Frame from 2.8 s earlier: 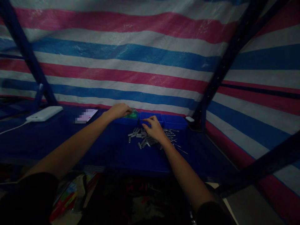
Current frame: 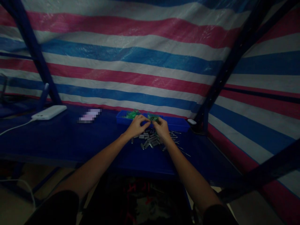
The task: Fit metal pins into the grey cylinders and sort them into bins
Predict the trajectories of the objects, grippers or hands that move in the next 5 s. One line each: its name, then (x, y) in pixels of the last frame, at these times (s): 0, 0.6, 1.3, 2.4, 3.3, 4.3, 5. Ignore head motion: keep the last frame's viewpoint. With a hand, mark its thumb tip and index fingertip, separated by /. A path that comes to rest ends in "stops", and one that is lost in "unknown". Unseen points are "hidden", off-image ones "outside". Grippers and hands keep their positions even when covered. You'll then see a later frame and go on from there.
small green plastic bag: (153, 119) (149, 120) (131, 111) hidden hidden hidden hidden
small green plastic bag: hidden hidden hidden (159, 132) (155, 130) (146, 121) (149, 119)
left hand: (150, 123)/(150, 123) (150, 124)/(152, 121) (132, 111)/(134, 108) (134, 118)/(136, 114) (152, 128)/(152, 125) (145, 116)/(148, 122) (150, 123)/(150, 124)
right hand: (153, 120)/(150, 119) (153, 117)/(149, 123) (146, 126)/(143, 123) (159, 134)/(160, 128) (157, 131)/(156, 123) (151, 122)/(147, 119) (152, 120)/(149, 120)

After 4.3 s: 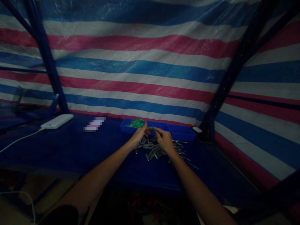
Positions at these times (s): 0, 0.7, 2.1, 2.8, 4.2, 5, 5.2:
small green plastic bag: (150, 129) (153, 128) (152, 131) (150, 131) (144, 126) hidden hidden
left hand: (150, 125)/(152, 131) (154, 132)/(154, 133) (149, 130)/(149, 131) (149, 125)/(151, 133) (139, 129)/(142, 131) (153, 129)/(154, 135) (154, 131)/(154, 134)
right hand: (156, 131)/(152, 128) (157, 129)/(154, 129) (156, 133)/(151, 129) (153, 134)/(148, 129) (157, 132)/(159, 128) (160, 134)/(156, 132) (154, 136)/(151, 137)

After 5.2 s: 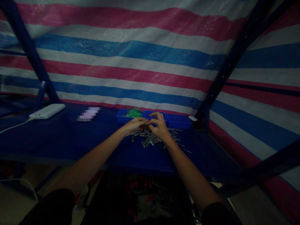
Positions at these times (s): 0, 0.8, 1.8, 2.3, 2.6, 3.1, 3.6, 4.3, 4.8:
small green plastic bag: (146, 125) (145, 123) (119, 104) (131, 112) hidden hidden hidden hidden hidden
left hand: (150, 119)/(150, 123) (146, 118)/(145, 114) (121, 104)/(119, 104) (135, 111)/(134, 112) (139, 128)/(136, 128) (138, 126)/(138, 127) (144, 118)/(145, 117) (145, 119)/(144, 123) (137, 128)/(137, 128)
right hand: (150, 124)/(146, 125) (148, 121)/(148, 127) (155, 121)/(147, 120) (153, 123)/(151, 122) (145, 128)/(145, 128) (142, 127)/(142, 123) (147, 121)/(146, 120) (148, 120)/(148, 122) (159, 114)/(161, 113)

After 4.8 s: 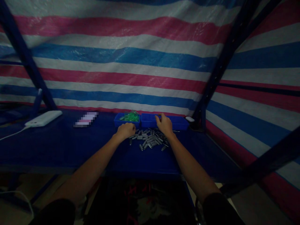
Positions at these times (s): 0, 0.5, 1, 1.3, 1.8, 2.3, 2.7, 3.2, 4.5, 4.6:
grey metal cylinder: hidden (141, 127) (142, 123) (149, 126) hidden hidden hidden hidden hidden hidden
grey metal cylinder: hidden hidden hidden hidden hidden (143, 125) (143, 124) (153, 119) hidden hidden
left hand: (134, 131)/(135, 131) (137, 129)/(136, 131) (140, 119)/(141, 127) (142, 129)/(137, 132) (138, 133)/(138, 133) (141, 123)/(143, 121) (142, 124)/(142, 123) (135, 134)/(132, 134) (144, 125)/(146, 127) (144, 124)/(146, 128)
right hand: (156, 117)/(158, 116) (145, 127)/(145, 122) (143, 127)/(142, 123) (148, 122)/(150, 128) (150, 124)/(147, 121) (145, 128)/(143, 125) (144, 125)/(144, 127) (152, 120)/(153, 119) (175, 117)/(176, 115) (156, 124)/(155, 118)

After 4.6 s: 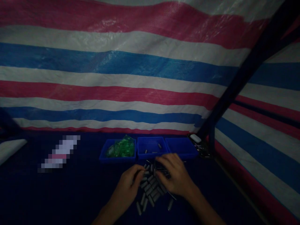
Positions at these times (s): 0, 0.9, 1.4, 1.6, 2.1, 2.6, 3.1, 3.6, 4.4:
grey metal cylinder: hidden hidden hidden hidden hidden (146, 173) (147, 173) (151, 168) (149, 130)
grey metal cylinder: hidden hidden (137, 180) (128, 183) (125, 181) (123, 179) (121, 177) stops
left hand: (144, 171)/(147, 174) (146, 176)/(148, 179) (128, 191)/(133, 183) (120, 193)/(124, 184) (128, 178)/(131, 171) (141, 171)/(144, 166) (145, 173)/(146, 174) (147, 168)/(149, 168) (146, 131)/(146, 131)
right hand: (161, 169)/(158, 158) (202, 141)/(206, 137) (202, 149)/(206, 147) (202, 149)/(207, 145) (171, 156)/(168, 149) (148, 175)/(146, 175) (150, 176)/(146, 173) (152, 170)/(150, 166) (151, 132)/(148, 126)

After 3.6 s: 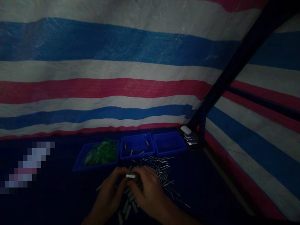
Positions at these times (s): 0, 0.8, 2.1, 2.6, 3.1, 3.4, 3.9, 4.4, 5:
grey metal cylinder: (130, 176) (124, 136) hidden (129, 144) hidden hidden hidden hidden hidden
grey metal cylinder: hidden hidden hidden hidden hidden hidden (134, 165) (129, 159) (133, 158)
left hand: (126, 177)/(130, 175) (120, 137)/(122, 137) (141, 176)/(146, 172) (138, 176)/(144, 169) (137, 176)/(144, 171) (140, 175)/(141, 176) (132, 162)/(132, 157) (127, 159)/(127, 158) (130, 161)/(129, 158)
right hand: (130, 181)/(130, 175) (124, 141)/(121, 132) (126, 143)/(132, 146) (133, 144)/(129, 142) (129, 144)/(131, 146) (131, 140)/(134, 143) (134, 152)/(130, 149) (133, 159)/(130, 160) (140, 158)/(135, 156)

